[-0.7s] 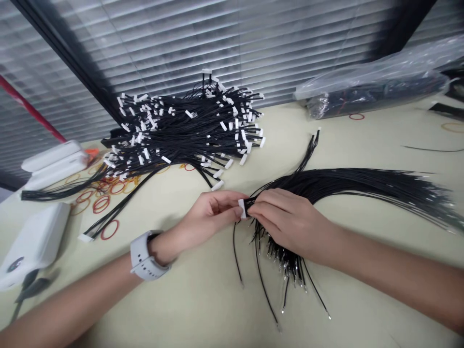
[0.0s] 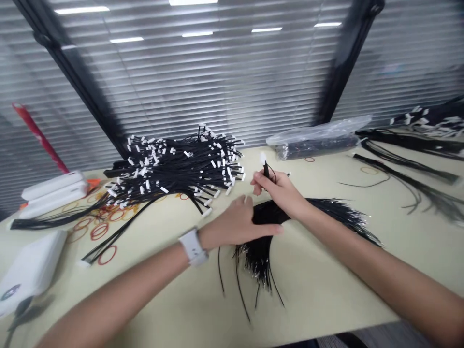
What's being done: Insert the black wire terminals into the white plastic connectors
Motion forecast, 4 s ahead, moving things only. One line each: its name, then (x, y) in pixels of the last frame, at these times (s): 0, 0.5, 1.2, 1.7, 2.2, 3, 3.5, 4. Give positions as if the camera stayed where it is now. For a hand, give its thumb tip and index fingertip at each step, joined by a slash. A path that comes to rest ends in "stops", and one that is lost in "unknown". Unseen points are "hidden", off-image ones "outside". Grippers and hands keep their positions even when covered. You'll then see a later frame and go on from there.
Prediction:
white connector with black wires: (265, 162) outside (237, 197) (213, 223) (201, 225) (210, 227) (210, 230) (213, 234)
left hand: (278, 231)/(260, 197) (274, 221)/(270, 203) (278, 231)/(269, 210) (216, 228)/(217, 222) (206, 224)/(207, 223) (211, 230)/(215, 225) (215, 232)/(217, 228) (218, 235)/(220, 229)
right hand: (254, 174)/(254, 188) (411, 48)/(380, 81) (243, 193)/(256, 198) (220, 219)/(224, 220) (243, 262)/(243, 271) (232, 232)/(230, 237) (234, 229)/(235, 237) (237, 231)/(239, 239)

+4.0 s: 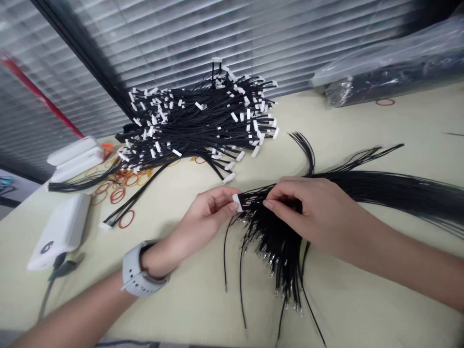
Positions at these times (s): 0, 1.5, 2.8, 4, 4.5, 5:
white connector with black wires: (237, 203) (239, 206) (240, 207) (242, 210) stops
black wire with metal terminal: (262, 202) (260, 204) (260, 207) (260, 210) (259, 208) (256, 211)
left hand: (244, 204)/(246, 196) (246, 207)/(247, 200) (247, 209)/(249, 200) (249, 212)/(252, 204) (250, 212)/(253, 205) (250, 214)/(256, 207)
right hand: (272, 200)/(273, 210) (267, 204)/(268, 215) (268, 206)/(270, 221) (269, 212)/(271, 221) (268, 209)/(268, 218) (264, 210)/(265, 220)

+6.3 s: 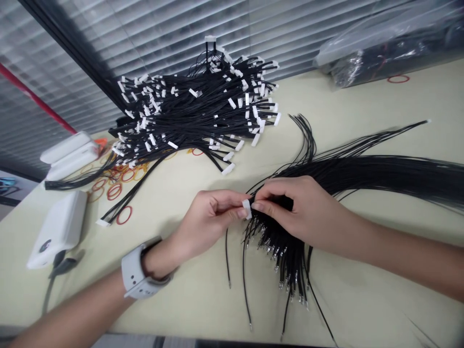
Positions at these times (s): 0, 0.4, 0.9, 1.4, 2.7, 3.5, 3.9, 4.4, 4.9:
white connector with black wires: (247, 209) (244, 201) (243, 201) (245, 201) (248, 198) (230, 187) (235, 191) stops
black wire with metal terminal: (253, 205) (254, 196) (255, 199) (256, 197) (259, 195) hidden hidden hidden hidden
left hand: (251, 210)/(260, 204) (251, 204)/(256, 195) (248, 202)/(255, 194) (250, 202)/(257, 195) (250, 199)/(254, 193) (237, 189)/(237, 180) (242, 192)/(243, 184) stops
right hand: (258, 202)/(255, 211) (262, 196)/(257, 208) (264, 198)/(250, 187) (265, 197)/(255, 195) (264, 189)/(260, 193) (279, 202)/(269, 210) (273, 200)/(266, 210) (274, 196)/(274, 208) (272, 197)/(276, 207)

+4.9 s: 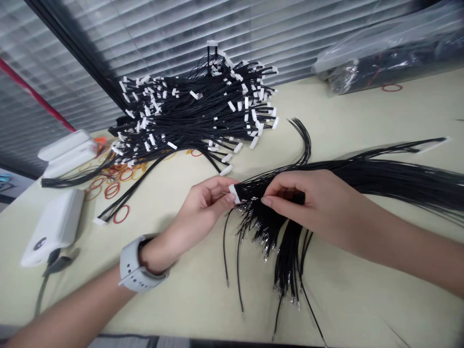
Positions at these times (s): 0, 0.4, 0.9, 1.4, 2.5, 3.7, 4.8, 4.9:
white connector with black wires: (234, 194) (237, 197) stops
black wire with metal terminal: (261, 199) (260, 195) (258, 195) (259, 200) (254, 196) (251, 202) (245, 204) (245, 204)
left hand: (241, 195)/(242, 188) (244, 198)/(246, 191) (245, 201)/(249, 194) (245, 203)/(251, 196) (243, 202)/(249, 194) stops
right hand: (268, 199)/(272, 209) (270, 196)/(272, 205) (267, 196)/(269, 206) (268, 198)/(270, 209) (263, 195)/(263, 206) (261, 201)/(259, 213) (251, 199)/(250, 209) (250, 200)/(250, 210)

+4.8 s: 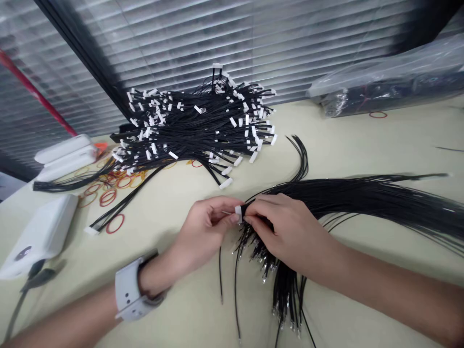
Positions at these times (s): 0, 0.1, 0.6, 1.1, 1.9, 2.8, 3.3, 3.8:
white connector with black wires: (239, 214) (239, 214) (234, 209) (229, 205) (240, 219) (244, 227) (229, 205) (253, 210)
black wire with metal terminal: hidden hidden hidden hidden (251, 215) (252, 226) hidden hidden
left hand: (240, 216)/(246, 207) (240, 216)/(246, 208) (239, 210)/(243, 201) (234, 206)/(237, 198) (242, 219)/(247, 212) (247, 227)/(255, 221) (235, 204)/(241, 193) (252, 241)/(255, 201)
right hand: (251, 214)/(250, 224) (250, 215)/(250, 225) (257, 209)/(257, 218) (265, 219)/(264, 225) (257, 215)/(260, 222) (262, 220)/(262, 231) (263, 216)/(254, 192) (272, 199)/(260, 194)

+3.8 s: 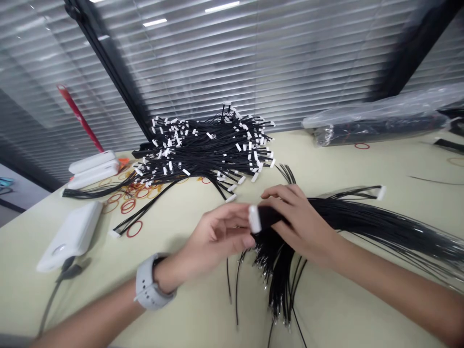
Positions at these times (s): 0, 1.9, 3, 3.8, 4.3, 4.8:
white connector with black wires: (255, 218) hidden (433, 151) stops
black cable with white end connectors: hidden hidden (248, 162) (260, 127) (283, 120) (281, 153)
left hand: (254, 240)/(257, 210) (235, 197)/(241, 185) (195, 187)/(195, 166) (193, 195)/(185, 165) (184, 186)/(189, 176) (207, 185)/(209, 185)

